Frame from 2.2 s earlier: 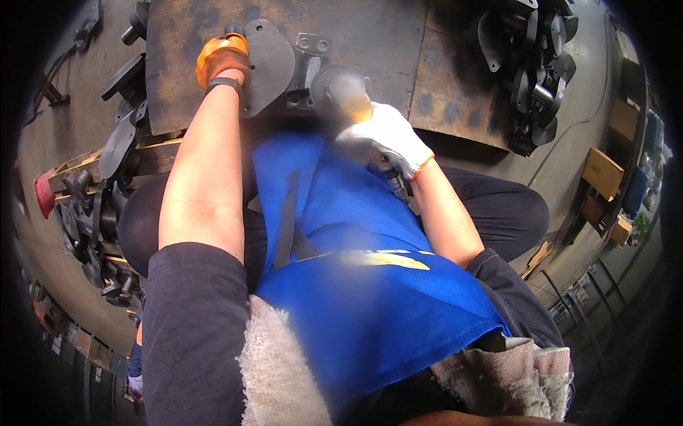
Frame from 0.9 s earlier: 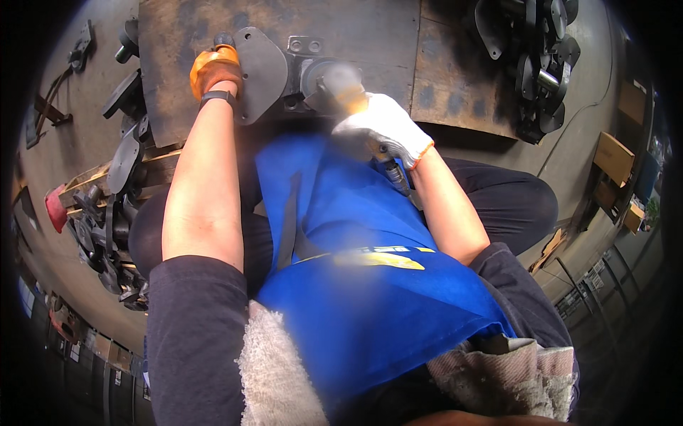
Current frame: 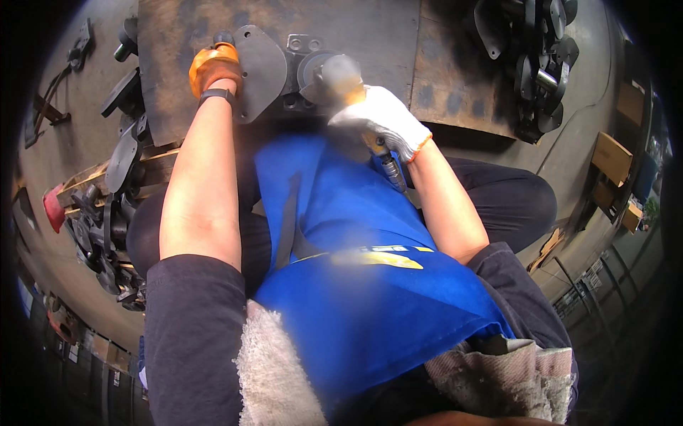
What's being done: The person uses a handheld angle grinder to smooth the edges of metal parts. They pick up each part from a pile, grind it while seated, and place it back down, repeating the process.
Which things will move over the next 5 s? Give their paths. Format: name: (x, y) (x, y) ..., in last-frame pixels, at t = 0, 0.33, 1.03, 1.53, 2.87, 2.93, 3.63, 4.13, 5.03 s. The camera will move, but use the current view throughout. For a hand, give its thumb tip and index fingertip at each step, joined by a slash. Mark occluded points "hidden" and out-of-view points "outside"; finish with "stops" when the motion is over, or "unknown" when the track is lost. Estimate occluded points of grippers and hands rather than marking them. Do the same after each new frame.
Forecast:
yellow angle grinder: (350, 94) (362, 104) (349, 116) (349, 120) (354, 94) (355, 93) (572, 163) (550, 156) (558, 142)
dark metal bracket with oval plate: (266, 72) (265, 73) (262, 74) (258, 76) (259, 75) (259, 76) (263, 65) (246, 54) (245, 63)
left hand: (224, 34)/(213, 53) (222, 32)/(211, 53) (224, 34)/(212, 55) (220, 33)/(209, 57) (220, 33)/(211, 59) (221, 34)/(211, 60) (226, 52)/(222, 74) (211, 38)/(207, 52) (217, 38)/(205, 48)
right hand: (336, 121)/(347, 119) (349, 130)/(355, 122) (340, 140)/(350, 135) (342, 149)/(349, 135) (341, 118)/(347, 112) (339, 117)/(344, 111) (578, 159)/(562, 136) (550, 151)/(528, 125) (558, 137)/(538, 116)

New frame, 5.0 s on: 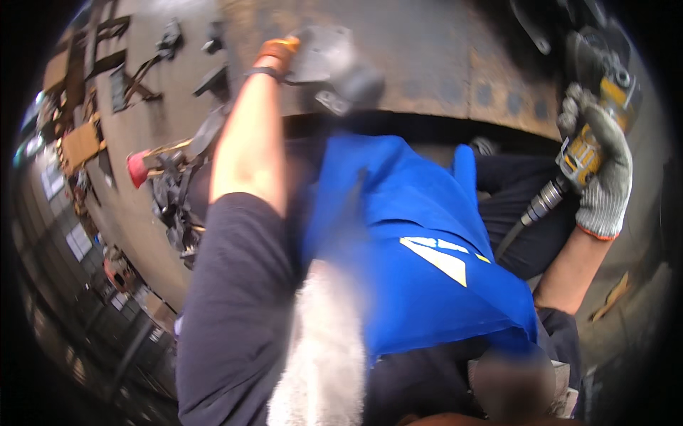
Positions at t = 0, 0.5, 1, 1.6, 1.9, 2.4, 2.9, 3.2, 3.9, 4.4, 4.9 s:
yellow angle grinder: (600, 119) (593, 89) (591, 89) (597, 92) (592, 94) (606, 109) (636, 156) (643, 157) (616, 98) (512, 70) (443, 83)
dark metal bracket with oval plate: (326, 62) (237, 53) (172, 215) (217, 206) (219, 221) hidden hidden hidden hidden hidden hidden
dark metal bracket with oval plate: hidden hidden hidden hidden hidden hidden hidden outside outside (329, 52) (313, 48)
left hand: (298, 38)/(289, 46) (243, 39)/(231, 40) (152, 215)/(153, 222) (205, 213)/(206, 220) (206, 232)/(208, 237) (122, 81)/(116, 80) outside outside outside (297, 30)/(297, 47) (297, 27)/(291, 39)
right hand: (596, 111)/(575, 92) (581, 75)/(571, 66) (583, 77)/(574, 69) (582, 68)/(578, 68) (578, 71)/(575, 67) (592, 100)/(581, 89) (625, 162)/(618, 136) (628, 158)/(623, 139) (605, 100)/(591, 82) (488, 81)/(490, 78) (430, 92)/(434, 93)

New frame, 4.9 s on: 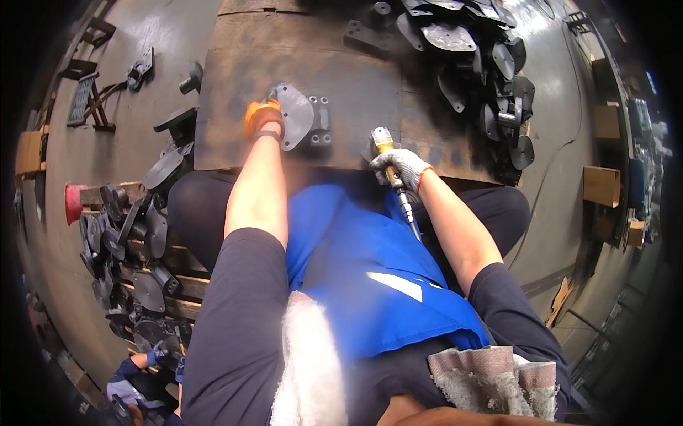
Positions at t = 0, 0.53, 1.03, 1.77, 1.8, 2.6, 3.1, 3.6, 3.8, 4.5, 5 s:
yellow angle grinder: (386, 154) (400, 153) (348, 98) (311, 87) (311, 87) (323, 91) (322, 95) (316, 92) (315, 97) (308, 102) (303, 97)
dark metal bracket with oval plate: (297, 117) (289, 118) (286, 116) (273, 116) (273, 116) (277, 115) (276, 116) (275, 116) (274, 115) (268, 116) (266, 117)
left hand: (272, 98)/(262, 108) (255, 95)/(251, 109) (247, 106)/(250, 115) (245, 101)/(255, 113) (245, 100)/(255, 113) (246, 102)/(255, 114) (247, 102)/(255, 114) (247, 101)/(253, 114) (245, 102)/(254, 115) (245, 101)/(256, 113) (245, 100)/(258, 110)
right hand: (376, 162)/(379, 163) (388, 161)/(390, 166) (336, 118)/(351, 122) (296, 100)/(320, 108) (299, 100)/(322, 107) (310, 95)/(331, 108) (308, 98)/(327, 112) (304, 94)/(322, 109) (300, 92)/(316, 114) (292, 98)/(311, 118) (287, 93)/(306, 112)

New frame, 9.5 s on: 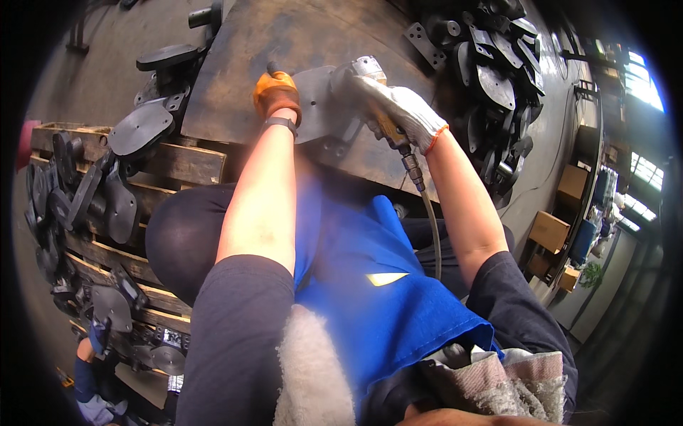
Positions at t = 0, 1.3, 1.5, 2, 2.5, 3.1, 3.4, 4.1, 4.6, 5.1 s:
yellow angle grinder: (374, 98) (388, 147) (374, 127) (370, 106) (368, 105) (401, 160) (389, 160) (382, 165) (386, 165) (391, 180)
dark metal bracket with oval plate: (316, 105) (283, 102) (285, 106) (314, 108) (316, 108) (318, 107) (312, 107) (309, 107) (308, 107) (293, 102)
left hand: (272, 61)/(278, 78) (250, 68)/(241, 77) (256, 66)/(251, 81) (266, 64)/(273, 82) (272, 63)/(276, 80) (310, 64)/(283, 72) (301, 61)/(277, 70) (299, 59)/(274, 68) (299, 61)/(272, 69) (265, 73)/(250, 81)
right hand: (358, 87)/(365, 112) (380, 140)/(369, 155) (368, 117)/(356, 133) (358, 94)/(353, 114) (360, 90)/(354, 106) (387, 163)/(388, 173) (375, 163)/(374, 175) (365, 173)/(369, 179) (373, 170)/(376, 179) (377, 187)/(379, 195)

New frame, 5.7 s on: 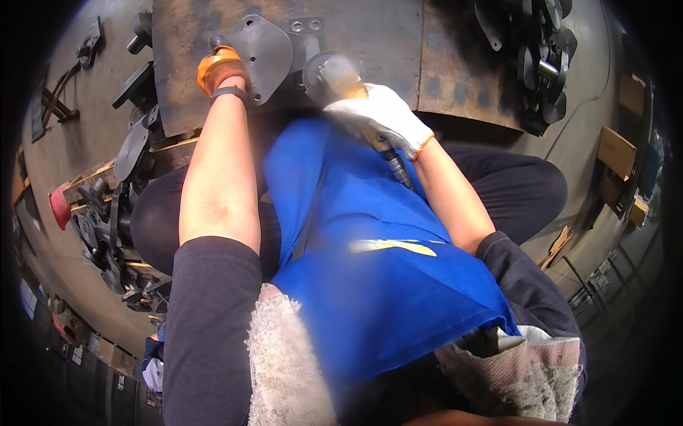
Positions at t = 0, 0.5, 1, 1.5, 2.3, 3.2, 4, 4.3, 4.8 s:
left hand: (232, 50)/(219, 61) (232, 51)/(224, 59) (224, 51)/(219, 61) (227, 54)/(221, 62) (228, 49)/(219, 65) (220, 54)/(212, 68) (221, 30)/(217, 57) stops
right hand: (331, 110)/(345, 115) (337, 104)/(350, 111) (333, 99)/(346, 110) (334, 101)/(345, 109) (334, 83)/(339, 97) (333, 103)/(341, 112) (338, 118)/(349, 119) (336, 122)/(346, 122) (341, 120)/(354, 117)

